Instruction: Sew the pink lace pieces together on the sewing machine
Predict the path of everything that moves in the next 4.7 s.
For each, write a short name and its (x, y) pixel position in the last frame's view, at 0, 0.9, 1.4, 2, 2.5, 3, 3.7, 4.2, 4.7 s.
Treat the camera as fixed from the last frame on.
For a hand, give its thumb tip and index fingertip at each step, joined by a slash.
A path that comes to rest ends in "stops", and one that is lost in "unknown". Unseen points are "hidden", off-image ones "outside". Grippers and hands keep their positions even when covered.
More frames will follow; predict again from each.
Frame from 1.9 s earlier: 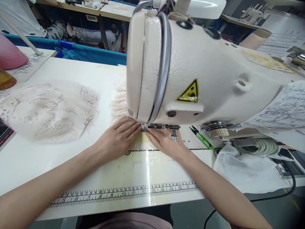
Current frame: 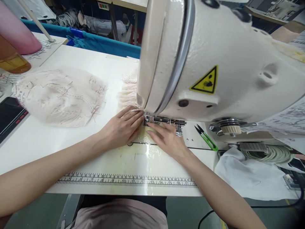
pink lace piece: (61, 97) (61, 97) (61, 97) (56, 98) outside (130, 155) (136, 143) stops
right hand: (149, 132)/(147, 123) (154, 126)/(153, 126) (158, 126)/(156, 125) (155, 128)/(154, 122) (157, 126)/(153, 122) (158, 124)/(154, 119) (155, 127)/(148, 122) stops

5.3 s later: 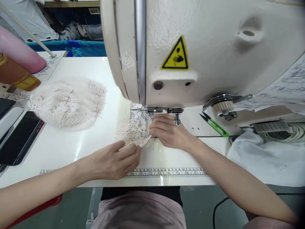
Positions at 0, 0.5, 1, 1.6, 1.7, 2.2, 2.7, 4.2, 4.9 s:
pink lace piece: (135, 129) (138, 125) (136, 121) (138, 119) (138, 119) (135, 118) (132, 117) (133, 115) (130, 113)
left hand: (134, 158)/(137, 157) (142, 139)/(139, 131) (139, 131)/(141, 133) (142, 133)/(147, 128) (143, 133)/(148, 128) (141, 130)/(145, 129) (132, 127)/(141, 126) (142, 128)/(148, 118) (139, 127)/(143, 122)
right hand: (159, 127)/(152, 136) (152, 134)/(151, 136) (153, 132)/(149, 134) (154, 128)/(149, 130) (155, 127)/(148, 129) (153, 129)/(147, 130) (149, 129)/(142, 130) (153, 119)/(150, 119) (152, 124)/(144, 123)

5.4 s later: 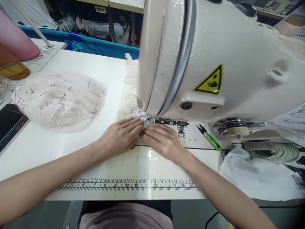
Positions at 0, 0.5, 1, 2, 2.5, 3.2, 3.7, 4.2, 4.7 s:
pink lace piece: (133, 118) (134, 118) (135, 120) (134, 119) (133, 115) (132, 114) (132, 113) (132, 112) (132, 114)
left hand: (136, 133)/(143, 127) (139, 133)/(145, 123) (140, 135)/(148, 126) (139, 136)/(147, 128) (138, 133)/(146, 125) (141, 134)/(147, 126) (142, 134)/(147, 126) (143, 134)/(148, 124) (144, 136)/(150, 126)
right hand: (147, 136)/(141, 136) (152, 133)/(146, 134) (154, 133)/(149, 132) (154, 131)/(147, 130) (151, 132)/(145, 132) (147, 137)/(147, 132) (150, 134)/(149, 131) (153, 132)/(151, 129) (152, 133)/(150, 127)

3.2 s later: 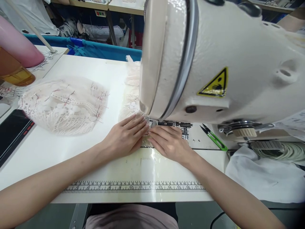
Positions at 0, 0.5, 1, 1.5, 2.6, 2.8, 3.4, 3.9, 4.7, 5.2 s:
pink lace piece: (64, 106) (64, 106) (64, 106) (64, 106) (64, 106) (64, 106) (59, 108) (94, 148) (99, 150) (100, 152)
left hand: (144, 136)/(149, 128) (145, 136)/(150, 128) (146, 136)/(150, 126) (147, 138)/(153, 128) (145, 133)/(147, 124) (144, 133)/(146, 123) (87, 127)/(88, 129) (118, 165)/(117, 152) (87, 136)/(81, 138) (89, 145)/(92, 143)
right hand: (150, 139)/(150, 134) (153, 136)/(152, 133) (155, 134)/(153, 130) (155, 135)/(153, 128) (151, 135)/(150, 127) (153, 134)/(152, 128) (159, 136)/(150, 134) (155, 134)/(154, 132) (151, 142)/(147, 140) (153, 139)/(151, 139)

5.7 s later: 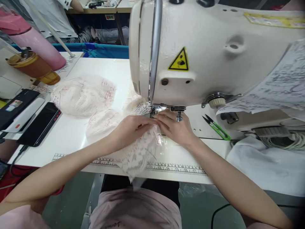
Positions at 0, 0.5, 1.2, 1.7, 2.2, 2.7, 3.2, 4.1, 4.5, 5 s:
pink lace piece: (137, 149) (138, 139) (141, 131) (139, 129) (138, 126) (140, 124) (144, 120) stops
left hand: (151, 126)/(158, 126) (145, 116)/(147, 113) (150, 124)/(154, 115) (150, 123)/(155, 117) (150, 123)/(154, 114) (139, 151)/(139, 135) (144, 124)/(144, 124) (145, 123)/(153, 117) stops
right hand: (160, 120)/(155, 117) (162, 123)/(153, 126) (159, 121)/(153, 119) (160, 122)/(152, 118) (161, 120)/(153, 117) (161, 123)/(153, 121) (157, 124)/(154, 125) (157, 124)/(151, 125) (159, 121)/(154, 123) (159, 121)/(157, 122)

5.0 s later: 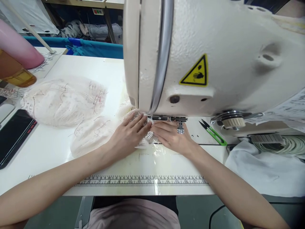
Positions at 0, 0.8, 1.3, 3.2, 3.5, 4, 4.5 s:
pink lace piece: (139, 129) (135, 126) (135, 124) (133, 120) (135, 120) (136, 121) (134, 122)
left hand: (140, 132)/(151, 123) (135, 129)/(146, 124) (136, 128)/(145, 122) (139, 127)/(143, 127) (139, 131)/(141, 130) (139, 134)/(137, 134) (141, 137)/(136, 141)
right hand: (157, 130)/(153, 131) (153, 131)/(145, 131) (152, 131)/(147, 132) (154, 128)/(148, 129) (150, 132)/(146, 136) (150, 138)/(148, 138) (148, 140)/(145, 142)

